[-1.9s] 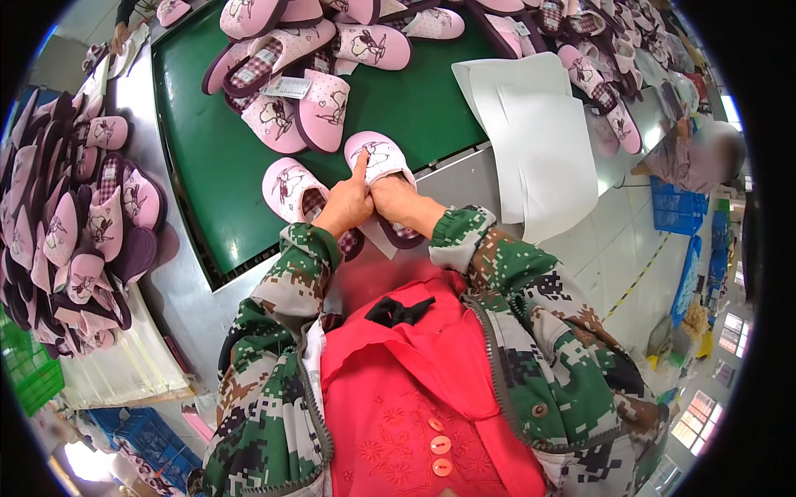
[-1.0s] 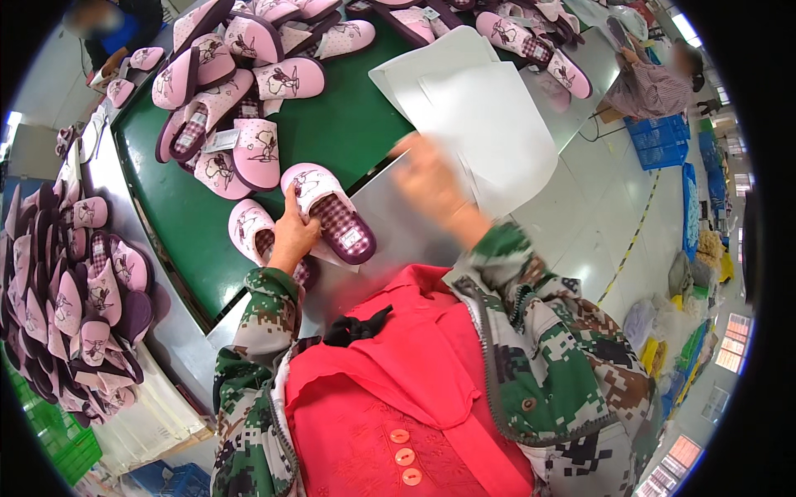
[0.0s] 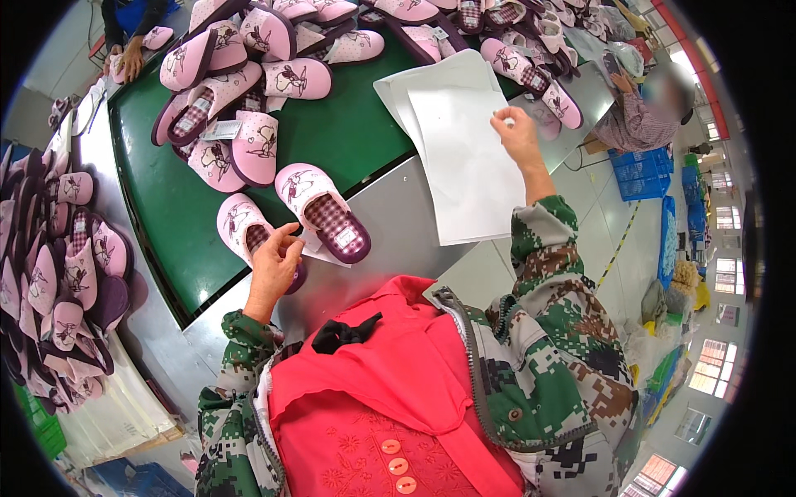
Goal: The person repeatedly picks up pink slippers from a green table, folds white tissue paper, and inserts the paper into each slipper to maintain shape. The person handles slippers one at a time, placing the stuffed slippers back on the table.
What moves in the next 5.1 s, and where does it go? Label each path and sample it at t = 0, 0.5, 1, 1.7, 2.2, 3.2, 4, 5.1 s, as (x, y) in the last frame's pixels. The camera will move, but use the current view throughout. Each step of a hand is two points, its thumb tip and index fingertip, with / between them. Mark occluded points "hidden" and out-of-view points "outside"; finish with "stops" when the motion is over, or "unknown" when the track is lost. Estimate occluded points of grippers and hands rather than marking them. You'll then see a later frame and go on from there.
pink slipper with plaid insole: (254, 236) (254, 236) (254, 236) (254, 236) (239, 243) (263, 238) (263, 232) (289, 244)
white tissue paper sheet: (468, 162) (470, 162) (464, 158) (344, 248) (312, 218) (271, 255) hidden hidden
left hand: (300, 241)/(297, 226) (300, 248)/(298, 233) (302, 248)/(300, 233) (365, 228)/(351, 176) (255, 240)/(229, 221) (281, 241)/(264, 206) (268, 246)/(268, 205) (270, 264)/(265, 223)
right hand: (491, 120)/(496, 120) (466, 162)/(469, 160) (462, 162)/(466, 158) (365, 195)/(362, 183) (350, 207)/(343, 188) (312, 250)/(294, 224) (290, 263)/(272, 247) (274, 280)/(274, 288)

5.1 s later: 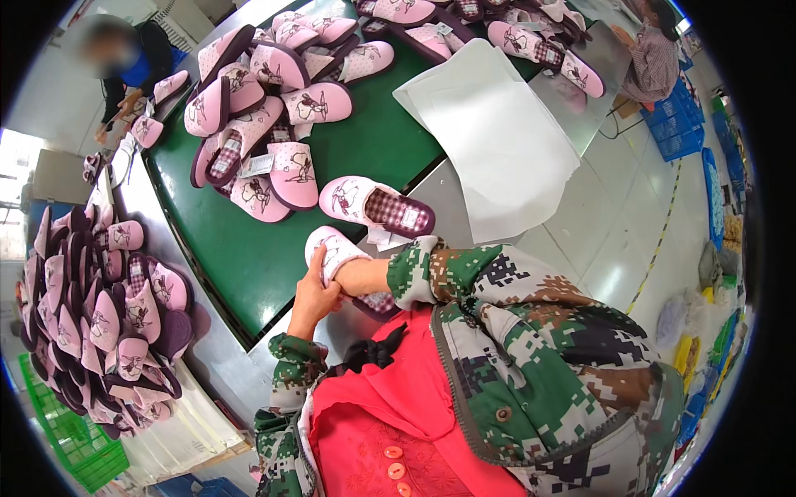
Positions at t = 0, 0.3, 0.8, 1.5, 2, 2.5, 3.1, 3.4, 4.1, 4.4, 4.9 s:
white tissue paper sheet: (495, 139) (495, 139) (493, 152) (495, 138) (489, 204) (447, 172) (385, 175) (408, 228) (405, 238) (418, 286) (397, 279)
left hand: (334, 283)/(323, 245) (326, 292)/(312, 256) (313, 270)/(278, 257) (334, 241)/(325, 225) (485, 196)/(445, 128) (469, 187)/(431, 153) (348, 160)/(354, 134) (386, 200)/(398, 181) (373, 235)/(389, 219) (395, 276)/(401, 252) (403, 290)/(401, 269)
right hand: (340, 297)/(341, 304) (365, 318)/(345, 313) (506, 147)/(497, 119) (530, 112)/(533, 111) (450, 165)/(435, 157) (390, 95)/(380, 98) (410, 211)/(403, 188) (438, 215)/(415, 170) (395, 237)/(386, 194) (419, 302)/(380, 261) (404, 296)/(376, 255)

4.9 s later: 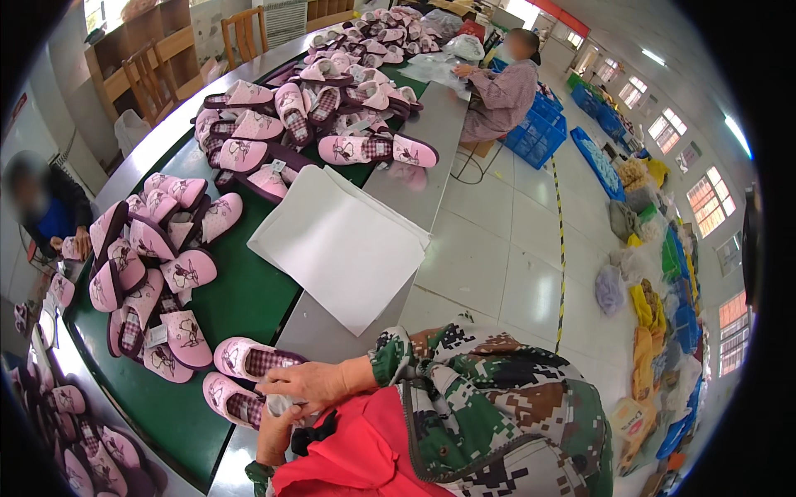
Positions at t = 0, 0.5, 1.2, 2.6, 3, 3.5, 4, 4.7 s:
white tissue paper sheet: (284, 405) (291, 401) (270, 362) hidden hidden hidden hidden hidden
left hand: (297, 412)/(292, 394) (290, 406)/(282, 376) (262, 370)/(237, 346) (264, 367)/(236, 343) (266, 369)/(235, 352) (258, 388)/(247, 379) (286, 372)/(278, 362) (288, 374)/(282, 363)
right hand: (299, 416)/(261, 390) (310, 409)/(273, 386) (284, 364)/(275, 347) (271, 363)/(255, 355) (326, 275)/(319, 250) (361, 246)/(364, 242) (357, 251)/(354, 242) (367, 229)/(366, 228)

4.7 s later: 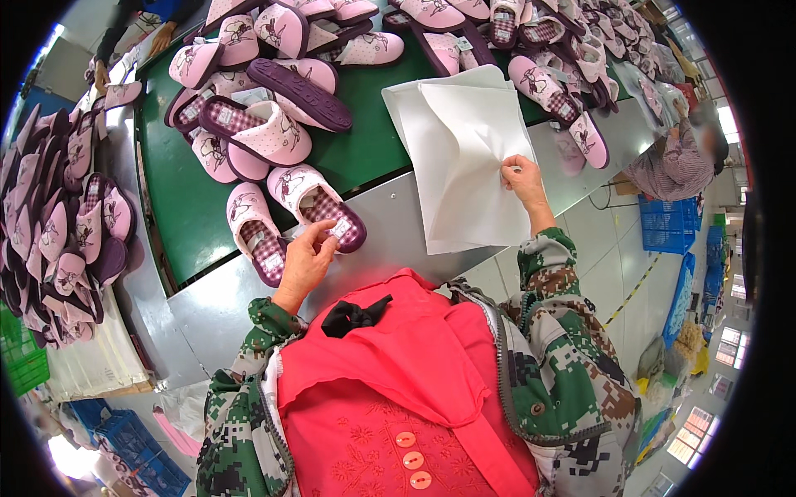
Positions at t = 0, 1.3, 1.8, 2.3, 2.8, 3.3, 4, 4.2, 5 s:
white tissue paper sheet: (473, 164) (413, 188) (411, 191) (411, 194) (373, 180) (344, 144) (387, 165) (366, 229) (263, 197)
white tissue paper sheet: hidden hidden hidden hidden (443, 209) (408, 182) stops
left hand: (332, 240)/(333, 225) (369, 177)/(379, 182) (367, 182)/(369, 184) (357, 185)/(359, 189) (340, 194)/(359, 187) (392, 195)/(375, 91) (364, 205)/(348, 135) (337, 158)/(337, 83) (265, 156)/(280, 136)
right hand: (503, 166)/(503, 165) (455, 178)/(452, 176) (451, 180)/(449, 179) (461, 178)/(459, 173) (428, 187)/(406, 155) (407, 155)/(380, 141) (406, 111)/(396, 102) (373, 166)/(365, 174) (335, 203)/(308, 197)

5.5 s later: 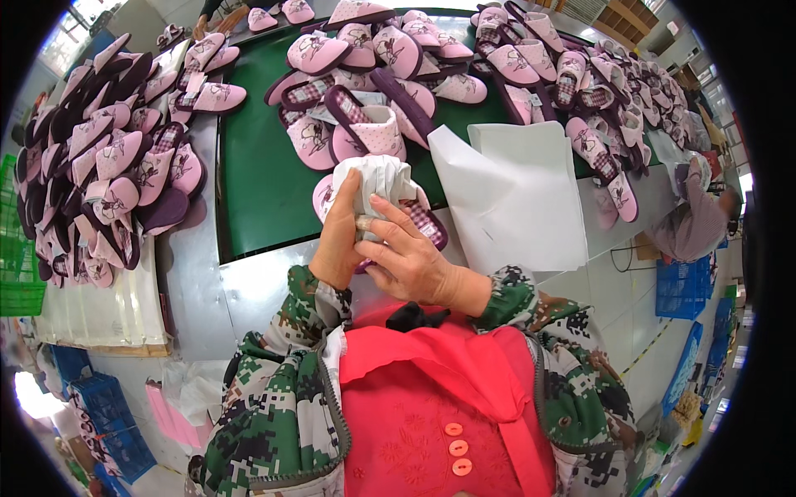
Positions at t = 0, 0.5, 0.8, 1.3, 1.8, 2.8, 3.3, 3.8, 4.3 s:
pink slipper with plaid insole: (420, 217) (420, 217) (420, 217) (420, 217) (420, 217) (420, 217) (420, 217) (397, 199) (397, 216)
pink slipper with plaid insole: (328, 203) (328, 203) (328, 203) (344, 225) (341, 225) (341, 224) (343, 222) (347, 227) (363, 241)
white tissue paper sheet: (376, 189) (356, 283) (366, 246) (358, 230) (357, 236) (353, 225) hidden hidden hidden
left hand: (346, 176)/(381, 171) (364, 269)/(381, 246) (336, 243)/(349, 243) (344, 236)/(329, 199) (350, 241)/(329, 202) (342, 243)/(330, 201) (340, 247)/(332, 203) (337, 241)/(324, 201) (358, 259)/(337, 220)
right hand: (382, 257)/(368, 242) (378, 300)/(347, 269) (384, 261)/(372, 232) (378, 241)/(370, 227) (359, 247)/(362, 232) (359, 255)/(346, 231) (354, 257)/(343, 235) (392, 230)/(396, 218) (374, 239)/(385, 225)

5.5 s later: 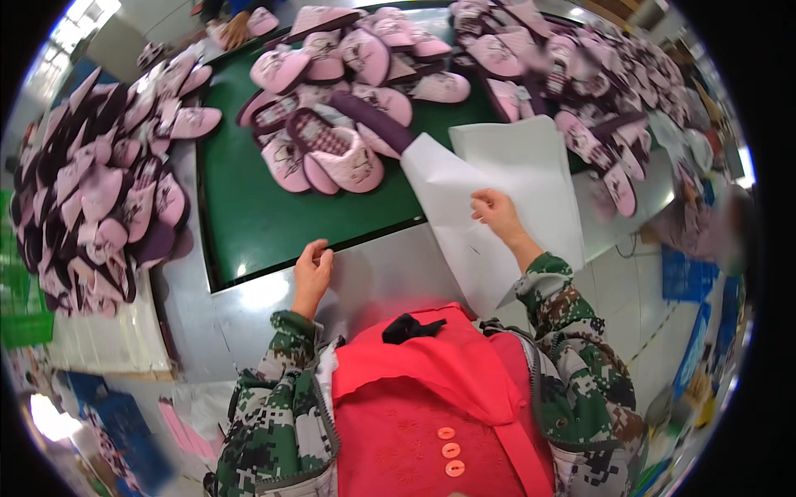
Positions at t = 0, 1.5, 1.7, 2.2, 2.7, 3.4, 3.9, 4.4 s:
white tissue paper sheet: (470, 224) (470, 224) (470, 224) (470, 224) (464, 235) (422, 278) (438, 219) (399, 236)
pink slipper with plaid insole: (336, 149) (328, 246) (318, 250) (334, 250) (327, 247) (319, 249) stops
pink slipper with plaid insole: (372, 121) (386, 293) (365, 291) (358, 228) (359, 227) (359, 227) (359, 227) (386, 239)
left hand: (327, 249)/(323, 239) (314, 258)/(301, 226) (307, 263)/(303, 239) (329, 273)/(320, 256) (319, 271)/(307, 257) (404, 263)/(401, 221) (371, 226)/(357, 198) (373, 240)/(369, 201)
right hand: (474, 200)/(471, 196) (404, 282)/(399, 272) (390, 257)/(386, 252) (396, 232)/(393, 208) (446, 233)/(450, 205) (414, 231)/(412, 225) (439, 231)/(432, 211) (411, 247)/(406, 238)

